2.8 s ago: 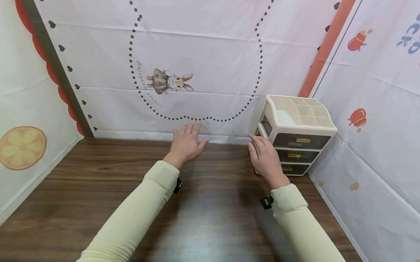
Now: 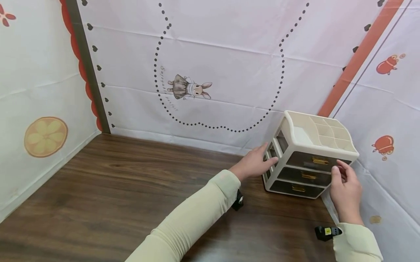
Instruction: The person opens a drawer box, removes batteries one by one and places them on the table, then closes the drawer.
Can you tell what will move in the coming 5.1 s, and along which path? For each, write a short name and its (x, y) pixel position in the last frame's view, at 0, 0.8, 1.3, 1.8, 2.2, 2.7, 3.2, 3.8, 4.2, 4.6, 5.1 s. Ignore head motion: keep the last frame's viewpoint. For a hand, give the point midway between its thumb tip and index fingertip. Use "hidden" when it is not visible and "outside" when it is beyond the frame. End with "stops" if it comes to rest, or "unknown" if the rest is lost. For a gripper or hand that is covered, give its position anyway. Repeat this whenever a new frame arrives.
cream drawer box: (311, 154) (311, 154) (311, 154) (310, 154) (306, 153) (290, 150) (275, 148) (256, 145) (243, 141) (231, 139) (220, 136)
translucent gray drawer with gold handle: (319, 162) (319, 162) (319, 162) (318, 163) (314, 162) (296, 158) (279, 155) (257, 151) (244, 147) (232, 144) (220, 142)
left hand: (271, 150) (284, 147) (291, 147) (290, 148) (283, 148) (266, 146) (248, 144) (227, 141) (214, 139) (202, 136) (191, 133)
right hand: (337, 163) (356, 164) (351, 161) (348, 160) (342, 160) (323, 157) (306, 155) (284, 151) (271, 148) (258, 145) (247, 143)

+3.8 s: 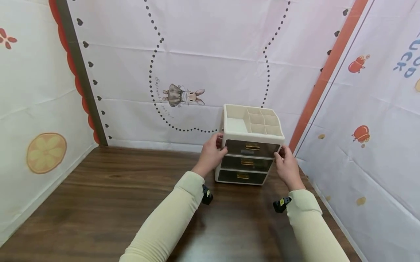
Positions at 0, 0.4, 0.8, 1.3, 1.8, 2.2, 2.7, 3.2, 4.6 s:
cream drawer box: (249, 143) (238, 141) (227, 140) (217, 138) (212, 137) stops
translucent gray drawer with gold handle: (251, 148) (239, 146) (228, 144) (217, 143) (213, 143) stops
left hand: (223, 142) (211, 141) (199, 139) (189, 137) (184, 137) (181, 130) (181, 118) stops
right hand: (275, 148) (263, 146) (252, 144) (242, 142) (237, 142) (234, 142) (234, 142) (234, 143) (216, 142)

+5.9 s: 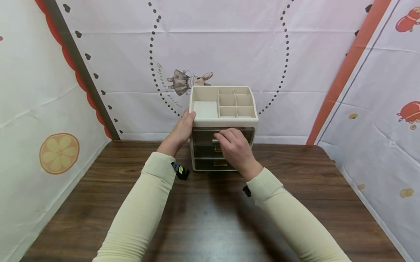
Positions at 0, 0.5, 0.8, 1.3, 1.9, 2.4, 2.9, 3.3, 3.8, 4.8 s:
translucent gray drawer with gold handle: (223, 138) (224, 146) (224, 151) (225, 159) (225, 165) stops
right hand: (215, 135) (215, 145) (215, 150) (216, 158) (216, 166) (214, 169) (214, 170) (215, 169) (214, 151) (202, 147)

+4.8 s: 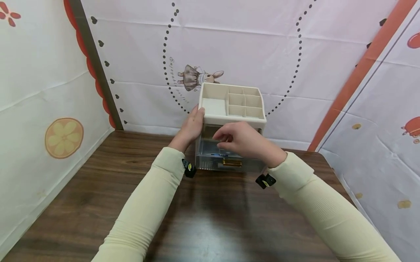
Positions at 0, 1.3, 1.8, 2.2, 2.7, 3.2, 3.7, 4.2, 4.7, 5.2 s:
blue and black battery: (219, 155) (218, 154) (217, 154) (223, 150) (232, 143) (240, 138) (248, 135) (259, 135) (270, 136) (271, 138)
right hand: (213, 144) (212, 154) (214, 153) (222, 151) (230, 145) (238, 140) (245, 137) (256, 137) (266, 137) (268, 138)

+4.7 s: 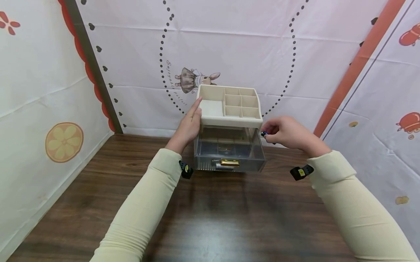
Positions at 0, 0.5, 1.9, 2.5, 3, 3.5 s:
blue and black battery: (265, 135) (267, 137) (267, 151) hidden hidden hidden
right hand: (262, 136) (265, 137) (261, 146) (257, 152) (254, 154) (253, 155)

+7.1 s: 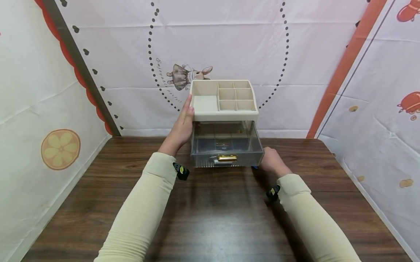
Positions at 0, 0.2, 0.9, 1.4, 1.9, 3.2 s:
left hand: (188, 99) (188, 98) (188, 99) (187, 98) (185, 101) (193, 112)

